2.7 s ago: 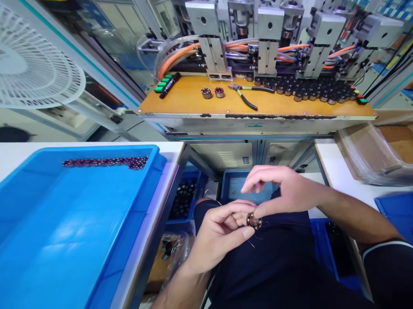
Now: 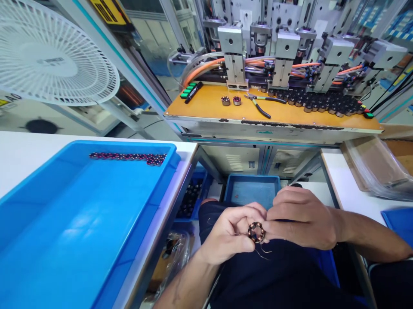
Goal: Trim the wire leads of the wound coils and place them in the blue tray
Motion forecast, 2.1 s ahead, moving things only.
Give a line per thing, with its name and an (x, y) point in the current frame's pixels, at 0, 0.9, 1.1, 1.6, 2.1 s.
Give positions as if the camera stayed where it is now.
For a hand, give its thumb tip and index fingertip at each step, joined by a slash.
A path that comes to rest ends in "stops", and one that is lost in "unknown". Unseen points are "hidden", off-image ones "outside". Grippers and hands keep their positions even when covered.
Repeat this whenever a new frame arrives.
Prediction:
wound copper coil with wire leads: (256, 232) (258, 215) (258, 213) (262, 223) (263, 210)
left hand: (254, 253)/(263, 228) (256, 225)/(260, 209) (256, 226)/(258, 206) (239, 241)/(249, 214) (262, 222)/(264, 205)
right hand: (274, 236)/(268, 237) (270, 218)/(266, 224) (272, 212)/(266, 218) (274, 221)/(271, 228) (276, 209)/(272, 216)

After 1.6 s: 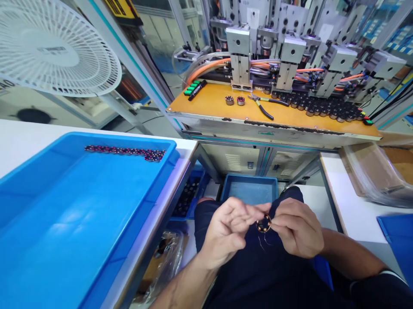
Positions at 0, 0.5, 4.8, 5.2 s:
wound copper coil with wire leads: (263, 223) (264, 210) (248, 211) (254, 208)
left hand: (241, 240)/(250, 214) (262, 222)/(265, 206) (256, 232)/(247, 214) (253, 219)/(248, 209)
right hand: (276, 222)/(272, 228) (277, 209)/(273, 217) unknown

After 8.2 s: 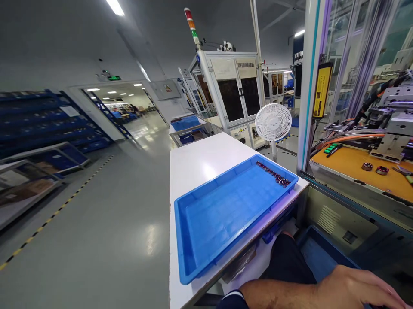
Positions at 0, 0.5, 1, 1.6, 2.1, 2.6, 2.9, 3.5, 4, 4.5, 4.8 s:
wound copper coil with wire leads: hidden hidden hidden (340, 244) (343, 246) (352, 251) (355, 256) (355, 257) (354, 258) (358, 262) (357, 265)
cutting pliers with green and black handles: (407, 174) (407, 174) (407, 174) (409, 174) outside outside outside outside outside outside outside

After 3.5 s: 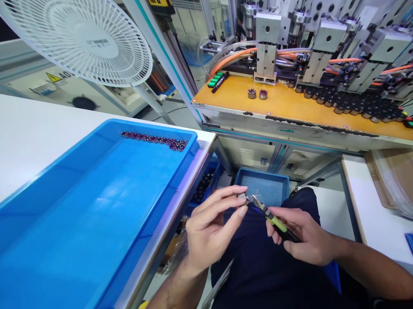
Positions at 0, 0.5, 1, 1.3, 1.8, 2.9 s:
wound copper coil with wire leads: (243, 198) (243, 199) (244, 203) (246, 203) stops
cutting pliers with green and black handles: (276, 221) (275, 223) (284, 218) (289, 227) (280, 232) (279, 228)
left hand: (241, 208)/(247, 204) (241, 209)/(247, 203) (242, 213)/(225, 203) (244, 209)/(246, 199) (242, 209)/(240, 204) (242, 215)/(236, 202)
right hand: (282, 250)/(261, 210) (285, 247)/(260, 222) (288, 245)/(271, 218) (294, 257)/(278, 216) (292, 265)/(273, 222) (291, 259)/(274, 250)

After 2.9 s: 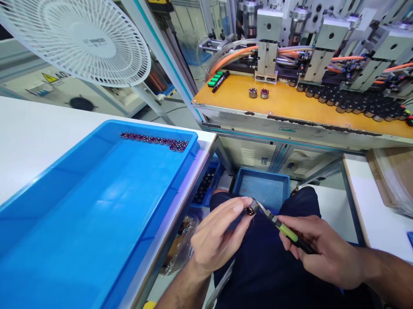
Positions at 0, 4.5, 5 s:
wound copper coil with wire leads: (253, 93) (208, 213) (215, 211)
left hand: (246, 216)/(241, 204) (243, 208)/(217, 167) unknown

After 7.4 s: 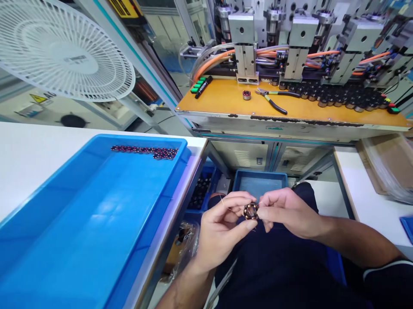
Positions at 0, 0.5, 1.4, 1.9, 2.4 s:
wound copper coil with wire leads: (251, 211) (262, 224) (254, 220) (251, 223) (249, 226)
left hand: (256, 222)/(251, 205) (264, 235)/(264, 212) (259, 233)/(255, 214) (256, 244)/(253, 217) (259, 250)/(255, 217)
right hand: (257, 214)/(264, 221) (253, 218)/(257, 216) (262, 214)/(261, 220) (260, 219)/(264, 229) (259, 226)/(262, 236)

